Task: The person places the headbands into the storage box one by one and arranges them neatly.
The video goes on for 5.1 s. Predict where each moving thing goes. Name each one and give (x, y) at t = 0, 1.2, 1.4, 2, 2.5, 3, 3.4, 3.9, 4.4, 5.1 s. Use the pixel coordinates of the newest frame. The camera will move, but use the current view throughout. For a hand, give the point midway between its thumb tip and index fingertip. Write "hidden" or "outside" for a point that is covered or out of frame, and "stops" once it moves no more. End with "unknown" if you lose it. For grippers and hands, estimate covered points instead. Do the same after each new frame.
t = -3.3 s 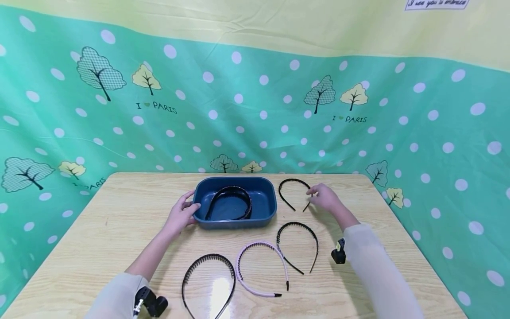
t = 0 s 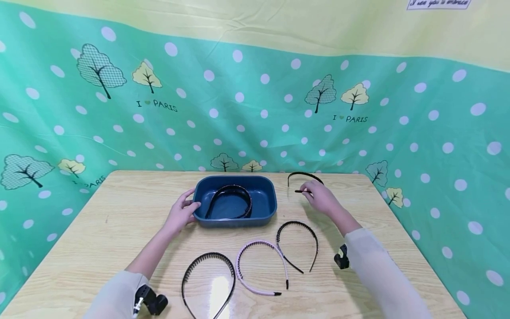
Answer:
thin black headband: (304, 183) (298, 178) (294, 177) (285, 178) (275, 178) (266, 181) (258, 184) (253, 188) (244, 192) (236, 196)
right hand: (300, 193) (293, 192) (290, 192) (281, 194) (272, 196) (261, 199) (254, 203) (248, 206) (240, 210) (231, 215)

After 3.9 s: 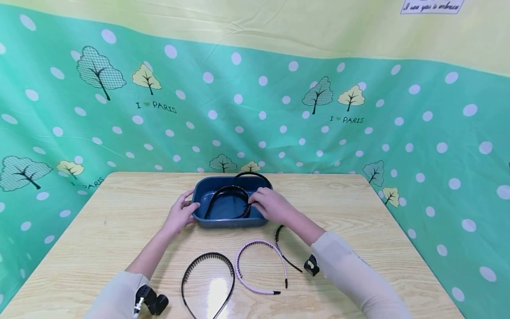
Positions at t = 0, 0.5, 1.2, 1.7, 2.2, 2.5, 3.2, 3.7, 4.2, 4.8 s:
thin black headband: (252, 188) (243, 192) (235, 196) (231, 198) stops
right hand: (247, 206) (239, 210) (230, 215) (228, 216) (225, 216) (225, 217) (224, 216) (224, 214) (232, 207) (249, 199)

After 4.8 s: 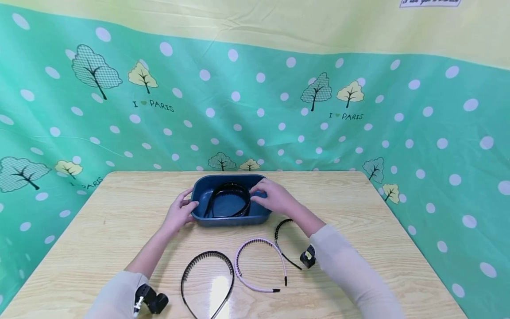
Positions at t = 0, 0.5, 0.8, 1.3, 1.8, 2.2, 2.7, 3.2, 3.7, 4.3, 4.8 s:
right hand: (248, 198) (262, 195) (271, 196) (281, 202) (283, 212) (284, 218) (288, 222) (290, 223) (292, 223) (295, 222) (296, 220)

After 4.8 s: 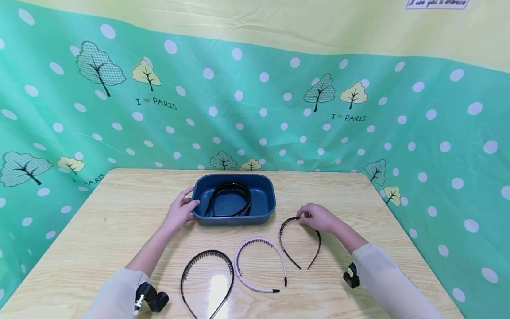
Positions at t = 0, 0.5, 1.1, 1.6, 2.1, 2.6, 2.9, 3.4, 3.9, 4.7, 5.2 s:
black toothed headband with small decorations: (300, 240) (301, 239) (303, 236) (304, 231) (306, 227) (305, 220) (303, 218) (297, 210) (288, 202) (278, 194) (271, 192)
right hand: (297, 221) (298, 219) (301, 215) (303, 212) (305, 206) (306, 201) (305, 199) (300, 192) (294, 185) (285, 179) (278, 177)

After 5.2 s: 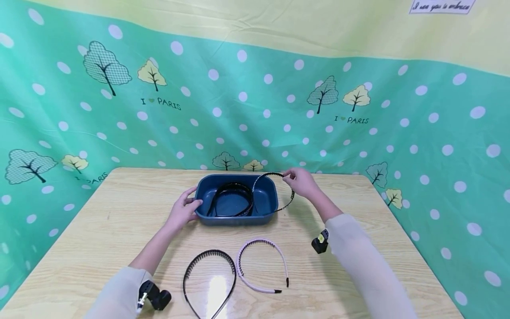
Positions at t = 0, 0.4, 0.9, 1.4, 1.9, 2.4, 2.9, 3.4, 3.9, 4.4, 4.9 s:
black toothed headband with small decorations: (273, 192) (268, 190) (259, 189) (250, 187) (243, 189) (236, 193) (233, 195) stops
right hand: (281, 178) (276, 176) (268, 174) (260, 173) (252, 175) (244, 178) (241, 181) stops

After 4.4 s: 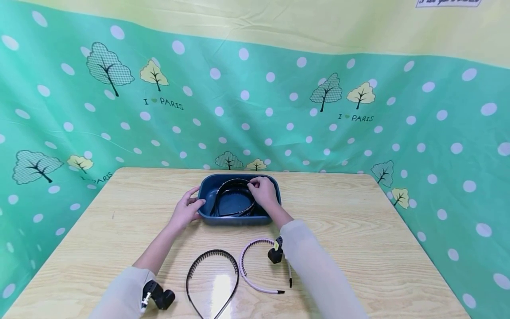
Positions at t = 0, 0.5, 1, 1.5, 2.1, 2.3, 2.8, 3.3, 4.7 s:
right hand: (245, 184) (245, 184) (245, 184) (246, 182) (248, 184) (249, 185) (253, 187) (257, 193) (261, 214)

